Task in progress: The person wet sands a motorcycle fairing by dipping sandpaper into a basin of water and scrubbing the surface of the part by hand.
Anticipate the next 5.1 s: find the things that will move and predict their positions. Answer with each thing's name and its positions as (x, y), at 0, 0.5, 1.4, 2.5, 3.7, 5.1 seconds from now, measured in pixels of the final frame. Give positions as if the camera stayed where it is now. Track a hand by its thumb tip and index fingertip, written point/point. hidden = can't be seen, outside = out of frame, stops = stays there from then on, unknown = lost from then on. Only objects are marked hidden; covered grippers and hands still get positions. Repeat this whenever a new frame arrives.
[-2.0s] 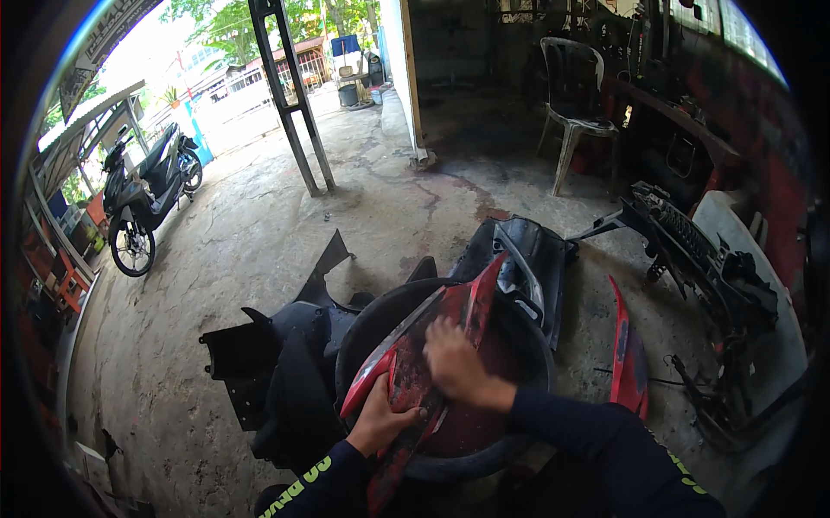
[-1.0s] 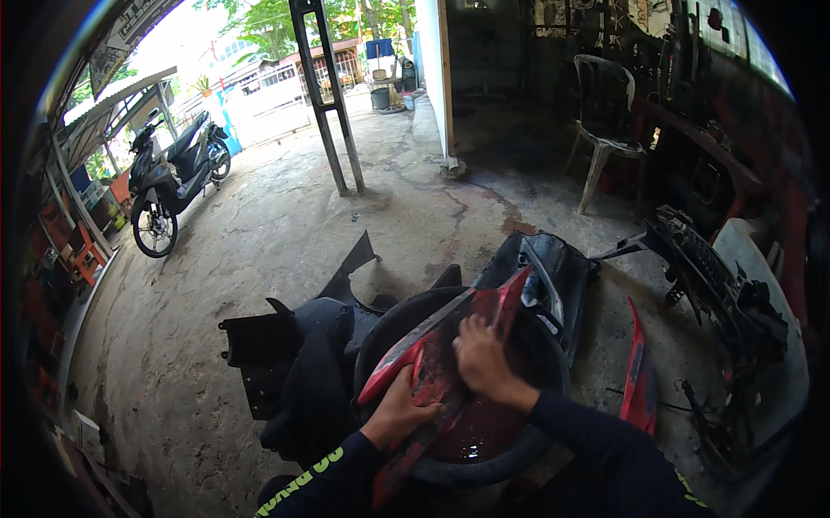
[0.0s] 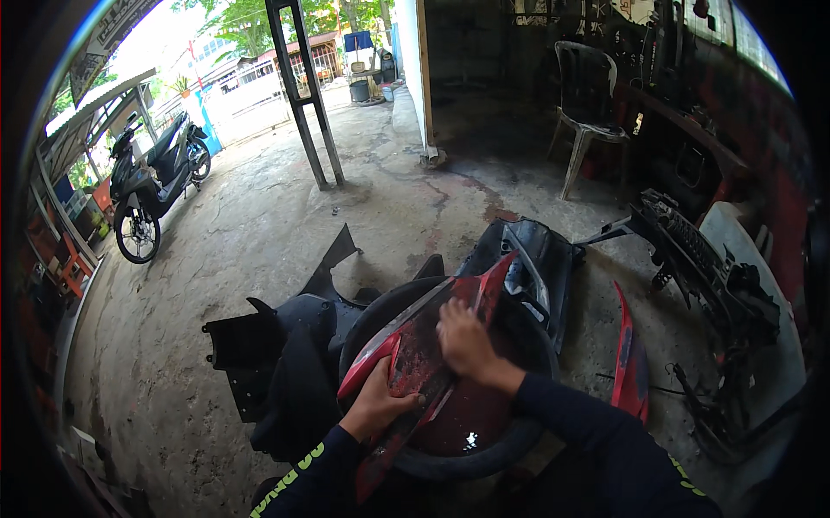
piece of sandpaper: hidden hidden hidden (459, 318) (473, 330) (478, 326)
left hand: (424, 394)/(405, 355) (416, 387)/(399, 348) (431, 386)/(409, 345) (420, 382)/(399, 341) (399, 388)/(389, 349) (403, 386)/(389, 346)
right hand: (436, 323)/(444, 304) (423, 361)/(427, 336) (442, 338)/(450, 318) (460, 331)/(453, 312) (458, 359)/(443, 344) (459, 360)/(447, 344)

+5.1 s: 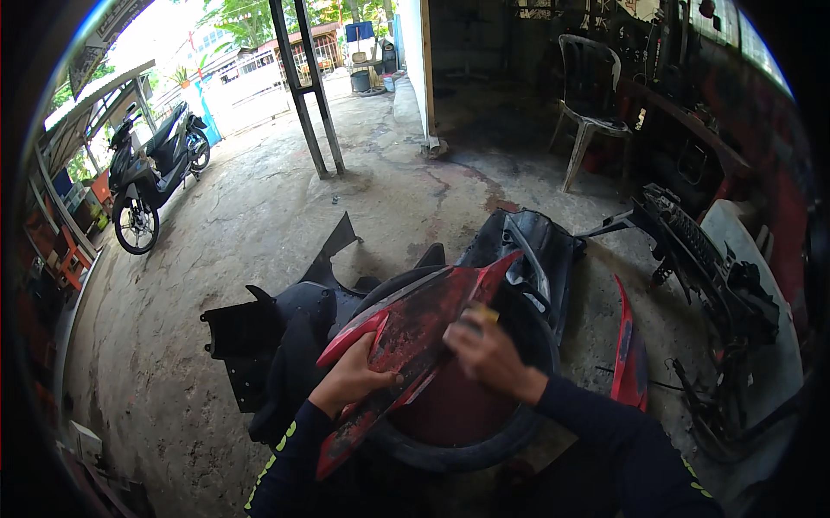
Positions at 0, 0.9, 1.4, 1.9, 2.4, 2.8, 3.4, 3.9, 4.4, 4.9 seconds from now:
piece of sandpaper: (481, 315) (481, 310) (488, 295) (488, 298) (484, 300) (482, 308) (462, 316) (446, 321) (495, 329) (498, 343)
left hand: (404, 375)/(391, 334) (403, 373)/(393, 334) (402, 374)/(390, 335) (402, 375)/(391, 336) (401, 375)/(389, 336) (404, 379)/(393, 337) (412, 380)/(386, 356) (424, 378)/(412, 335) (452, 398)/(452, 342) (436, 410)/(445, 362)
right hand: (462, 349)/(450, 333) (468, 337)/(455, 319) (468, 340)/(452, 324) (466, 337)/(453, 321) (463, 341)/(448, 326) (466, 338)/(452, 325) (494, 357)/(489, 354) (453, 320)/(443, 313) (496, 324)/(493, 318) (492, 334)/(489, 330)

